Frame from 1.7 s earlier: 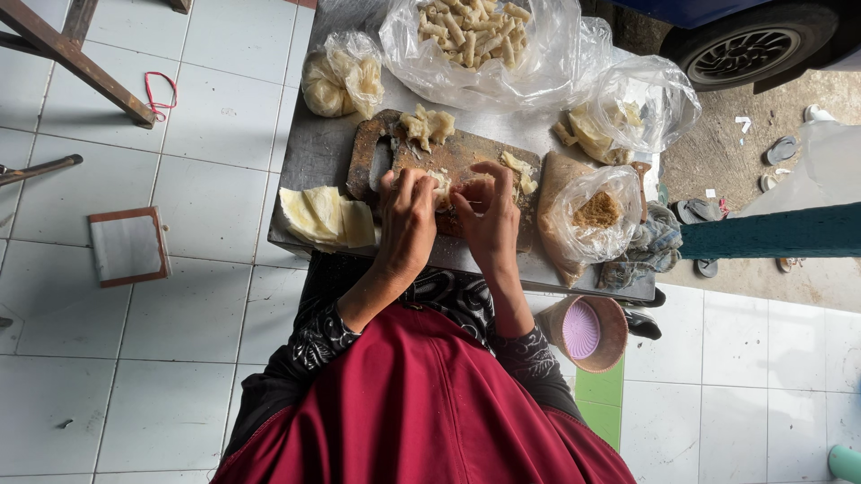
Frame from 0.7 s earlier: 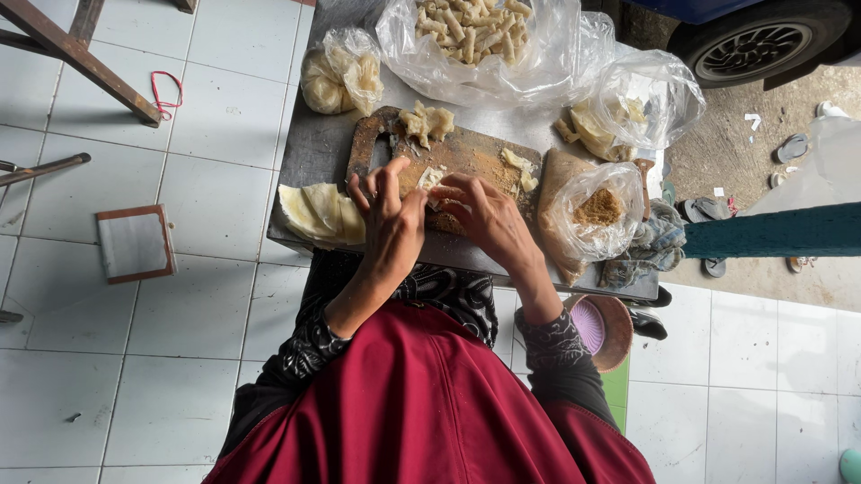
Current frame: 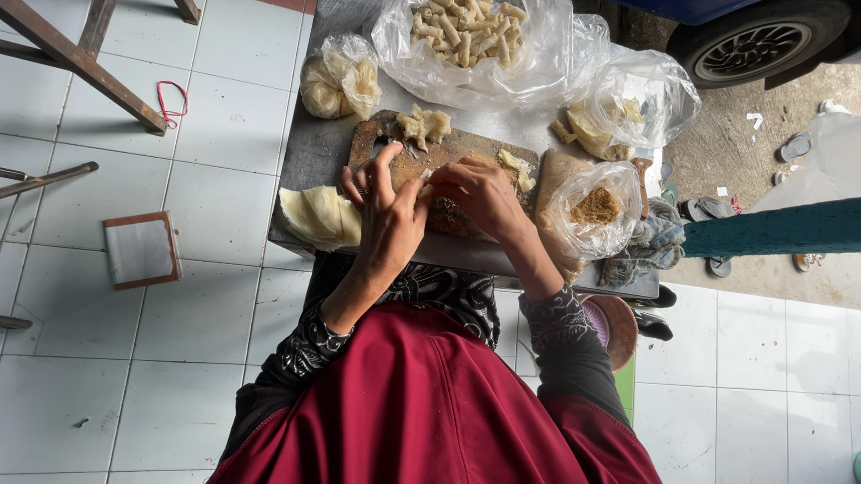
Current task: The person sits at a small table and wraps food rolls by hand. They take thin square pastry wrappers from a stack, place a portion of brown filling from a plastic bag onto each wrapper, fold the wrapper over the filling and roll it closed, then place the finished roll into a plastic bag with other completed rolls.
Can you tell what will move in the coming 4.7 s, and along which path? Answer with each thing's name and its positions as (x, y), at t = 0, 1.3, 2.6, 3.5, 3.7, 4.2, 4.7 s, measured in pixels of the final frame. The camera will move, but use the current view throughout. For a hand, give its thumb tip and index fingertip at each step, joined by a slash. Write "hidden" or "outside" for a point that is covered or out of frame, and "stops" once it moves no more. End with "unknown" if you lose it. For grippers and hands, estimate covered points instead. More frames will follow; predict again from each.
pastry wrapper rolled with filling: (428, 180) (431, 187) (437, 198) (435, 193) (436, 193) (439, 184) (435, 184)
right hand: (436, 193)/(435, 179) (436, 205)/(435, 192) (441, 214)/(444, 204) (437, 201)/(447, 185) (439, 206)/(445, 195) (438, 196)/(442, 185) (432, 201)/(429, 189)

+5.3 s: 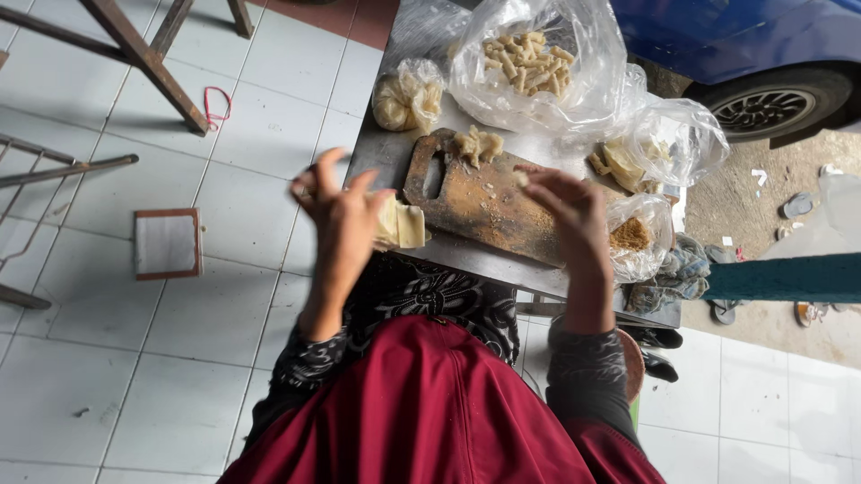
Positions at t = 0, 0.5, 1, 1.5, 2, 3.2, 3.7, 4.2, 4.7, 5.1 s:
pastry wrapper rolled with filling: (522, 179) (572, 37) hidden hidden hidden hidden hidden hidden hidden hidden
stack of pale square pastry wrappers: (397, 225) (397, 225) (397, 225) (393, 215) (378, 215) (393, 232) stops
pastry wrapper rolled with filling: hidden hidden hidden hidden hidden (429, 212) (387, 205) stops
left hand: (389, 198)/(374, 177) (368, 213)/(349, 189) (364, 203)/(347, 179) (376, 216)/(363, 201) (366, 206)/(353, 183) (428, 215)/(423, 176) (388, 200)/(376, 167) (391, 201)/(379, 166) (386, 208)/(376, 175) (390, 208)/(379, 175)
right hand: (526, 190)/(525, 183) (574, 40)/(575, 21) (485, 50)/(481, 33) (558, 9)/(557, 5) (405, 233)/(407, 212) (444, 213)/(452, 187) (457, 191)/(462, 171) (497, 191)/(507, 170) (475, 204)/(484, 177) (497, 219)/(505, 201)

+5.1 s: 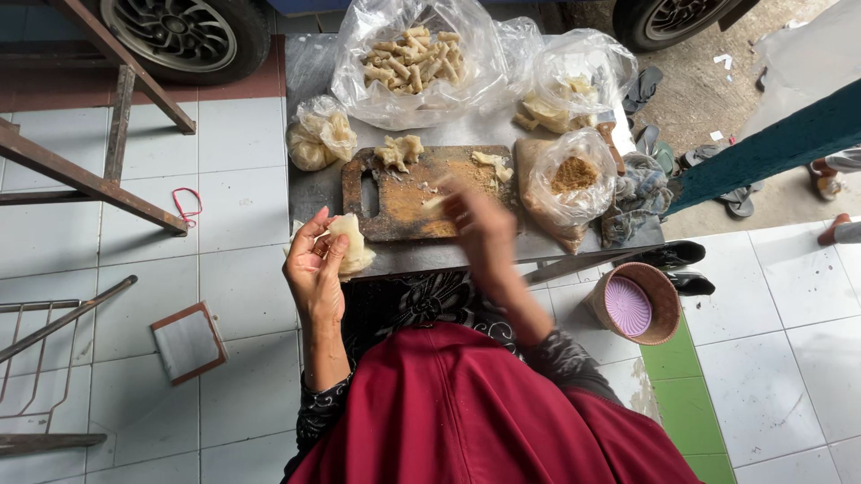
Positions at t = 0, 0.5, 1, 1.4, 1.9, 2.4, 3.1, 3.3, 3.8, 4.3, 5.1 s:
pastry wrapper rolled with filling: (346, 235) (346, 235) (357, 235) (404, 230) (339, 247) (335, 245) (329, 240) (338, 228) (367, 212) (405, 205) (395, 222)
left hand: (346, 238)/(325, 212) (348, 235)/(329, 207) (356, 222)/(367, 211) (405, 229)/(405, 229) (334, 243)/(332, 233) (320, 240)/(318, 224) (322, 230)/(313, 206) (328, 210)/(328, 189) (406, 202)/(398, 187) (405, 211)/(391, 212) (370, 196)/(378, 172)
right hand: (448, 208)/(446, 190) (511, 203)/(516, 176) (468, 185)/(473, 138) (424, 235)/(423, 165) (428, 203)/(413, 147) (408, 193)/(403, 142) (468, 199)/(487, 138) (465, 197)/(476, 135) (468, 175)/(477, 118) (416, 211)/(421, 141) (392, 241)/(405, 192)

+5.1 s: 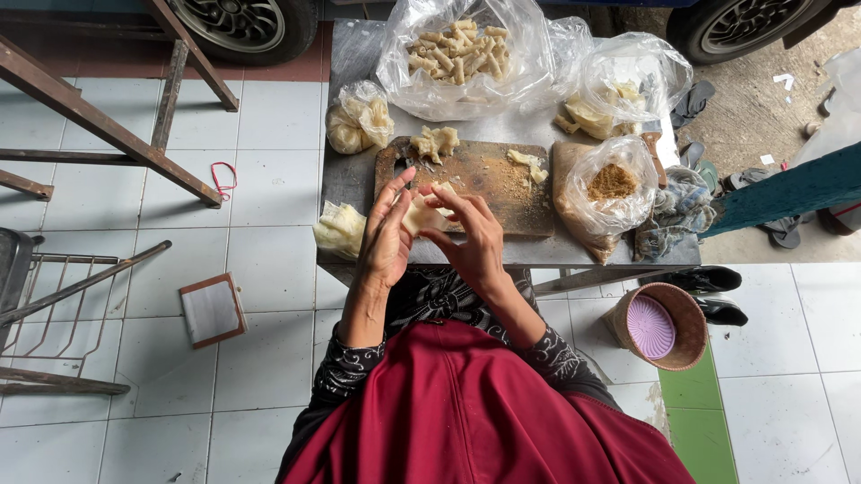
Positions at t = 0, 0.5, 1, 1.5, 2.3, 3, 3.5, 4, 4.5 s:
pastry wrapper rolled with filling: (425, 214) (442, 202) (443, 202) (445, 210) (444, 204) (442, 205) (442, 207) (439, 205) (430, 205)
left hand: (403, 185)/(413, 162) (442, 205)/(442, 181) (442, 209)/(444, 208) (445, 220)/(445, 201) (423, 218)/(429, 214) (432, 233)/(437, 219) (439, 237)/(443, 210) (438, 238)/(443, 207) (440, 238)/(438, 231)
right hand: (420, 232)/(439, 184) (462, 194)/(461, 168) (446, 225)/(463, 176) (467, 193)/(474, 158) (457, 220)/(460, 187) (458, 173)/(429, 155) (481, 173)/(442, 182) (480, 191)/(453, 197) (453, 183)/(445, 166)

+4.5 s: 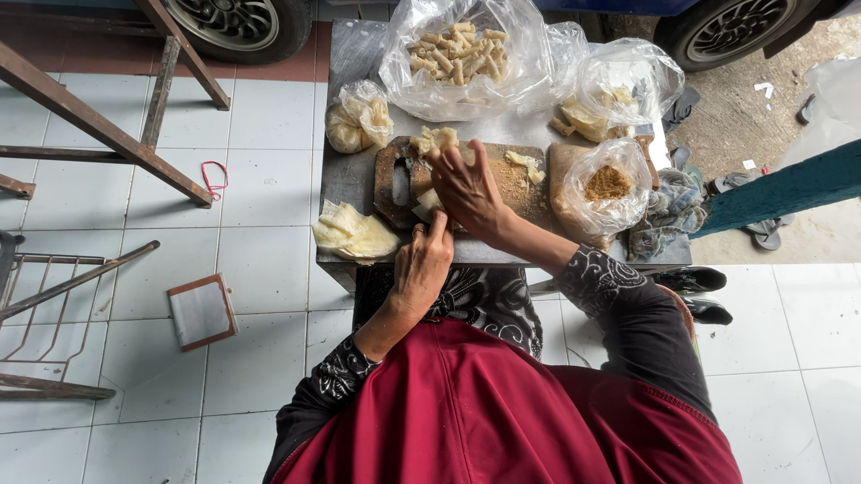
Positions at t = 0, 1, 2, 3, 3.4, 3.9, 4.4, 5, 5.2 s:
pastry wrapper rolled with filling: (428, 204) (436, 206) (435, 202) (444, 207) (447, 208) (443, 205) stops
left hand: (437, 238)/(435, 230) (367, 201)/(367, 178) (419, 218)/(409, 210) (432, 216)/(435, 204) (437, 219)/(435, 203) (436, 217)/(435, 212) (430, 229)/(433, 221) (441, 218)/(431, 211) (443, 207)/(434, 203)
right hand: (450, 184)/(443, 166) (583, 196)/(598, 173) (433, 213)/(446, 202) (464, 223)/(482, 201) (467, 225)/(483, 200) (460, 221)/(478, 201) (452, 235)/(451, 215) (453, 220)/(451, 210) (449, 219)/(454, 210)

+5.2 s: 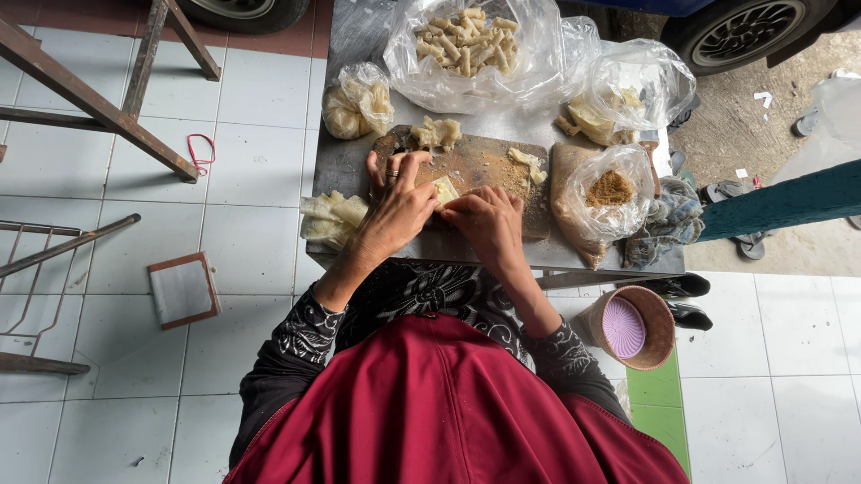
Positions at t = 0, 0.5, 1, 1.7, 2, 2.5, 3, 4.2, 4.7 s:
pastry wrapper rolled with filling: (444, 194) (443, 193) (439, 196) (440, 194) (441, 193) (443, 191) (444, 201) (457, 207) (507, 22)
left hand: (441, 201)/(432, 197) (444, 204)/(434, 199) (439, 214)/(434, 206) (439, 199)/(433, 196) (436, 205)/(434, 198) (442, 191)/(433, 187) (440, 185)/(432, 184) (436, 191)/(434, 180) (424, 194)/(414, 198)
right hand: (446, 214)/(452, 205) (444, 209)/(451, 198) (449, 213)/(452, 203) (445, 210)/(451, 196) (444, 211)/(449, 199) (449, 205)/(453, 194) (449, 192)/(457, 183) (458, 217)/(466, 206) (529, 16)/outside

